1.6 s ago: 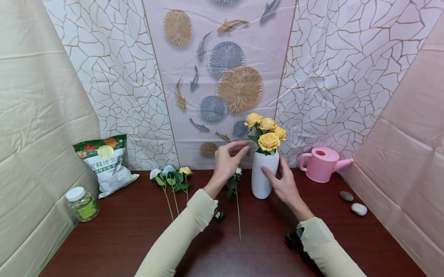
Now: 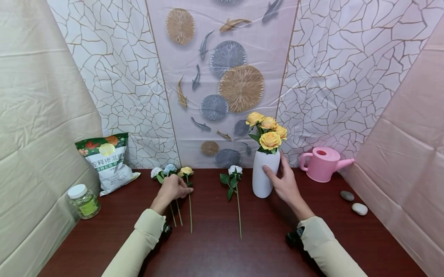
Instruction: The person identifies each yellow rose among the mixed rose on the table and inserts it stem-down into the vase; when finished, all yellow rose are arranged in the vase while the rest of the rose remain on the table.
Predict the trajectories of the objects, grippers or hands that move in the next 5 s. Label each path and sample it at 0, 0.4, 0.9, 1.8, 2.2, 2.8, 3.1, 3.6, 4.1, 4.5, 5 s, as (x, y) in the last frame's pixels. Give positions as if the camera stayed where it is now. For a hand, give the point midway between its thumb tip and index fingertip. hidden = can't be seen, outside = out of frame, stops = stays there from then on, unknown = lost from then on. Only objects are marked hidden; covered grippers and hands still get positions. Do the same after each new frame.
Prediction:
yellow rose: (186, 172) (189, 172) (190, 171) (199, 150) (200, 136) (193, 108) (196, 96) (206, 94) (222, 103) (233, 114) (244, 118)
left hand: (195, 190) (197, 191) (198, 194) (207, 179) (213, 169) (223, 139) (231, 127) (243, 122) (253, 132) (261, 140) (264, 147)

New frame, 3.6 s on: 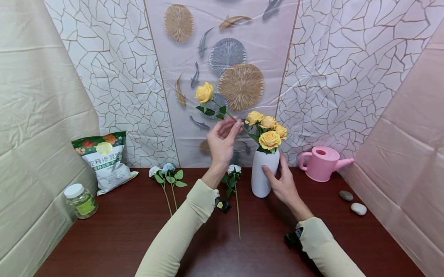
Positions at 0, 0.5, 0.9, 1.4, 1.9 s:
yellow rose: (205, 93) (221, 102) (232, 113) (243, 118) (249, 124)
left hand: (242, 122) (252, 131) (260, 140) (264, 146) (260, 142)

